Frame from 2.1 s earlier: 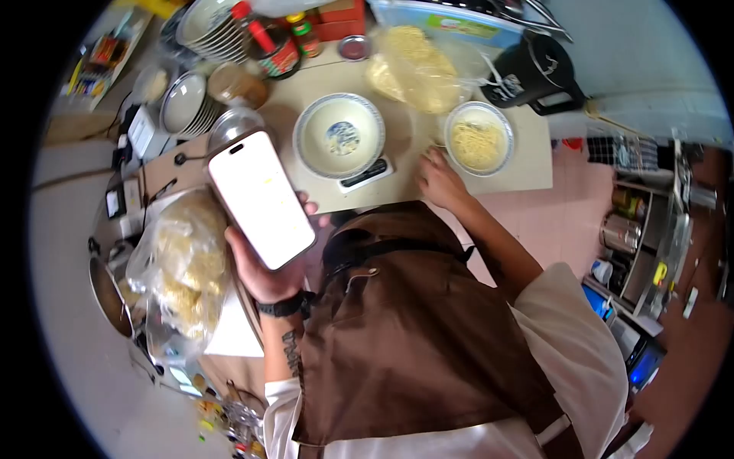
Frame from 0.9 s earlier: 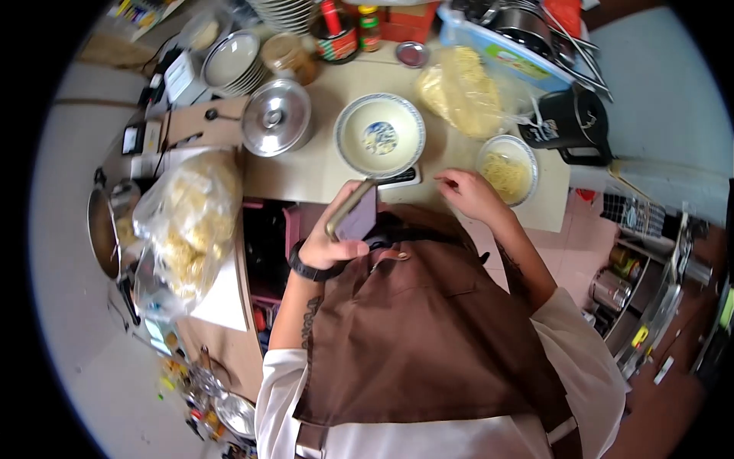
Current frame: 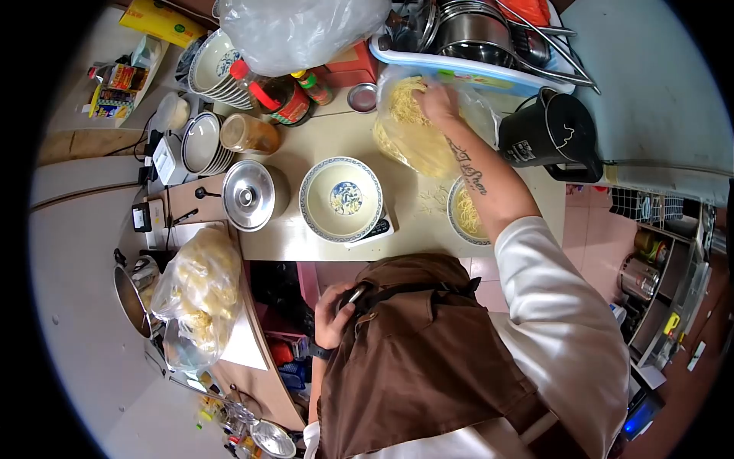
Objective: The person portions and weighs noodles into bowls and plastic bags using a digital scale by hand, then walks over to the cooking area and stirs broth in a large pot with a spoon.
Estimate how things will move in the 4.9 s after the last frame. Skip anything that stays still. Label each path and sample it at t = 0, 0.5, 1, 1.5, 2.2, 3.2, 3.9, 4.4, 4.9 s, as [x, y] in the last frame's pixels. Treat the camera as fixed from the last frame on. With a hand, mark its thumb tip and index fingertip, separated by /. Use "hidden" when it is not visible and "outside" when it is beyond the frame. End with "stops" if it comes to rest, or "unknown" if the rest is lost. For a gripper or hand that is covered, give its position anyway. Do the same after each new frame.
open clear bag of loose noodles: [420, 126] [434, 127] [440, 132] [430, 134] [430, 134] [430, 134] [430, 134] [430, 134] [425, 137]
large bunch of yellow noodles: [407, 101] [442, 126] [427, 136] [438, 123] [433, 137] [429, 127] [445, 131] [448, 134] [475, 122]
left hand: [353, 308]/[353, 288] [453, 181]/[452, 162] [414, 187]/[406, 179] [438, 125]/[422, 115] [410, 122]/[404, 114] [418, 126]/[409, 119] [435, 134]/[421, 124] [435, 133]/[429, 117] [395, 126]/[397, 117]
right hand: [412, 94]/[425, 85] [458, 148]/[459, 133] [441, 135]/[440, 115] [451, 118]/[441, 110] [457, 140]/[450, 126] [436, 144]/[440, 115] [462, 140]/[456, 116] [468, 134]/[463, 117] [505, 120]/[513, 102]

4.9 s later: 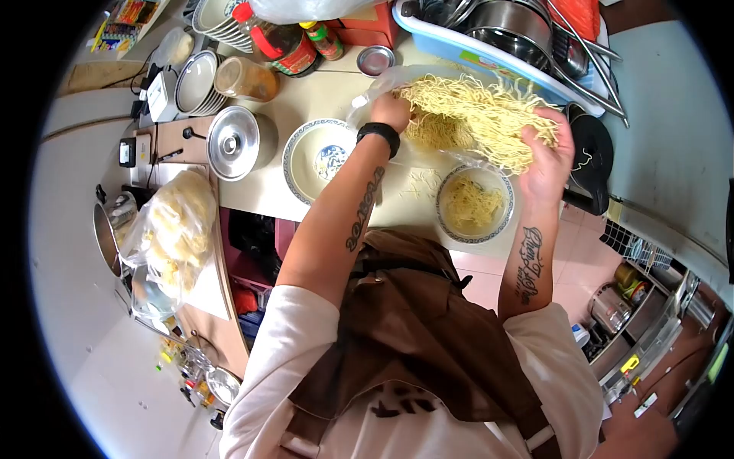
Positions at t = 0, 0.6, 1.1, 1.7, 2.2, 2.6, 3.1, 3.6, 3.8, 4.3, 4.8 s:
large bunch of yellow noodles: [487, 117] [611, 128] [707, 166] hidden [411, 175] [317, 162] [323, 161] stops
left hand: [401, 98]/[405, 89] [410, 106]/[406, 92] [423, 126]/[419, 103] [449, 125]/[444, 115] [302, 246]/[306, 233] [277, 271]/[277, 265] [282, 281]/[283, 276] [281, 272]/[283, 269] [289, 276]/[291, 271] [288, 278]/[288, 273] [337, 249]/[345, 232]
right hand: [522, 127]/[537, 110] [699, 205]/[699, 168] unknown

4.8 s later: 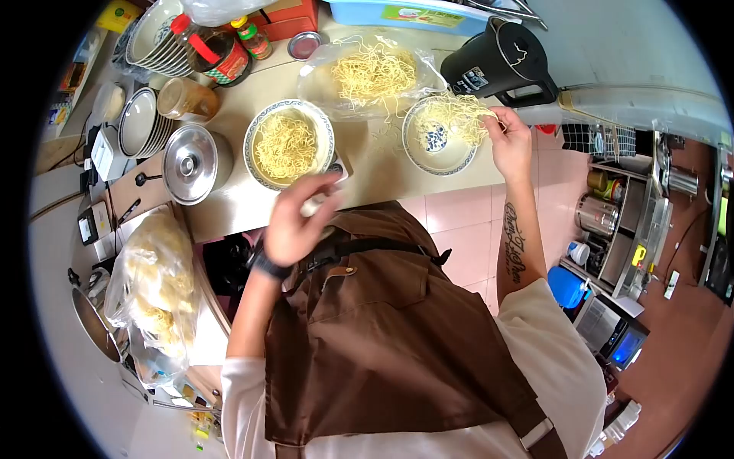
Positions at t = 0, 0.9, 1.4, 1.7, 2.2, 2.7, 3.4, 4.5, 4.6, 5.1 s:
small bunch of yellow noodle strands: [455, 118] [575, 119] [435, 82] [252, 149] hidden hidden hidden hidden hidden hidden
handful of yellow noodles: [374, 72] [374, 72] [374, 72] [374, 72] [374, 72] [374, 72] [374, 72] [361, 81] [365, 76] [526, 51]
left hand: [336, 198]/[338, 177] [436, 137]/[432, 137] [435, 174]/[431, 168] [407, 191]/[401, 185] [271, 249]/[272, 243] [280, 262]/[277, 254] [281, 268]/[279, 262] [287, 277]/[286, 275] [285, 275]/[284, 271] [282, 271]/[280, 265]
right hand: [485, 116]/[484, 113] [627, 115]/[628, 96] unknown

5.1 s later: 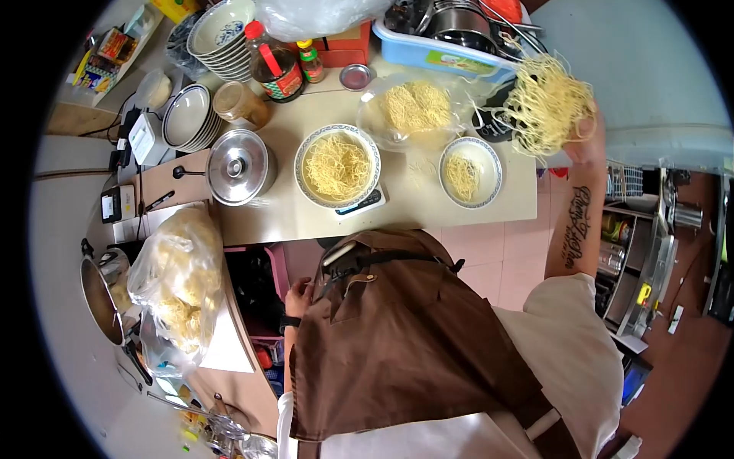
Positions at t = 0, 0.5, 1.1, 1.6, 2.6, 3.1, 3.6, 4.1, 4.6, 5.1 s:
large bunch of yellow noodles: [336, 168] [336, 168] [336, 168] [336, 168] [336, 168] [336, 168] [336, 168] [336, 168] [305, 173] [315, 145]
handful of yellow noodles: [548, 103] [468, 174] [452, 164] stops
small clear plastic bag: hidden hidden hidden hidden [338, 195] [366, 245] [305, 232] [276, 255] [269, 275] [259, 247]
left hand: [310, 284]/[308, 278] [302, 295]/[302, 290] [307, 305]/[309, 301] [323, 319]/[324, 321] [280, 193]/[275, 179] [334, 200]/[336, 202] [258, 243]/[256, 223] [249, 279]/[240, 270] [243, 282]/[245, 284] [242, 243]/[243, 249]
right hand: [578, 104]/[565, 83] [487, 173]/[486, 156] [447, 39]/[445, 37] outside [386, 180]/[391, 195] [357, 229]/[362, 216] [358, 179]/[353, 169] [302, 217]/[292, 185] [310, 188]/[295, 167] [304, 149]/[286, 140]

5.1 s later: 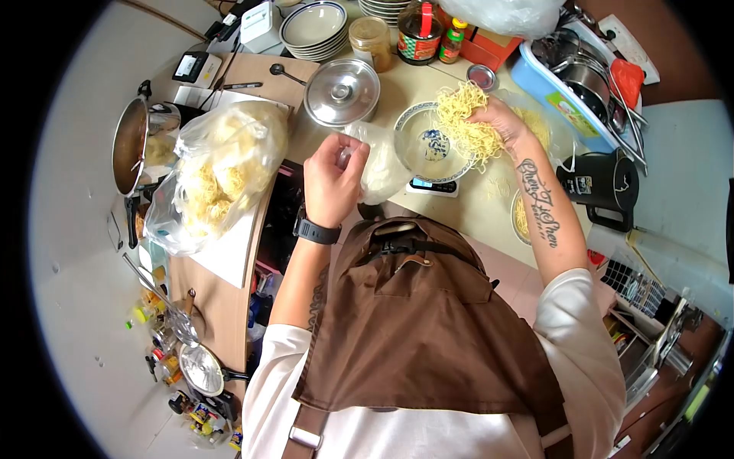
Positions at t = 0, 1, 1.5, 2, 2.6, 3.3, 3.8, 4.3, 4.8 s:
large bunch of yellow noodles: [468, 122] [440, 142] [429, 155] [413, 172] [403, 166] [351, 156] [334, 236] [185, 159] hidden
small clear plastic bag: [378, 163] [441, 142] [435, 174] [412, 169] [405, 162] [343, 164] [328, 242] [188, 156] hidden
left hand: [366, 148]/[360, 153] [413, 134]/[410, 135] [452, 137]/[456, 121] [407, 126]/[403, 130] [402, 133]/[408, 139] [318, 109]/[317, 118] [324, 242]/[317, 208] [202, 152]/[186, 139] [199, 150]/[192, 145]
right hand: [463, 118]/[449, 99] [467, 136]/[476, 139] [416, 142]/[411, 121] [417, 116]/[403, 130] [421, 129]/[425, 122] [359, 261]/[390, 261] [357, 242]/[381, 243] [354, 222]/[367, 225] [325, 227]/[343, 225]

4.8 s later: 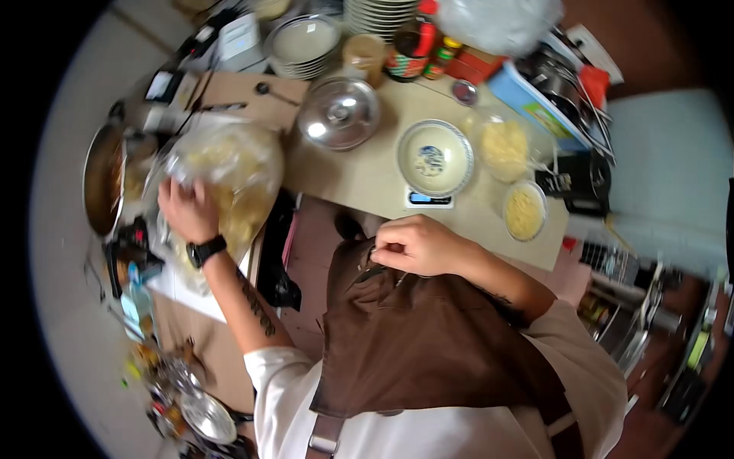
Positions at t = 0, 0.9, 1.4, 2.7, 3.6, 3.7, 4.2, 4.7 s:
open clear bag of loose noodles: [507, 145] [502, 140] [508, 144] [526, 144] [576, 157] stops
tangled clump of yellow noodles: [505, 143] [500, 136] [502, 142] [548, 147] [526, 140] [524, 141] [535, 140] [516, 143]
left hand: [196, 181]/[185, 175] [311, 211]/[317, 203] [389, 201]/[394, 195] [515, 155]/[513, 134] [524, 118]/[524, 121] [524, 116]/[522, 115] [541, 142]/[534, 123] [505, 139]/[510, 125]
right hand: [376, 256]/[391, 252] [517, 152]/[524, 144] [521, 161]/[524, 162] [568, 138]/[568, 129] [547, 148]/[553, 132] [546, 147]/[549, 134] [559, 136]/[557, 133] [537, 147]/[539, 137]

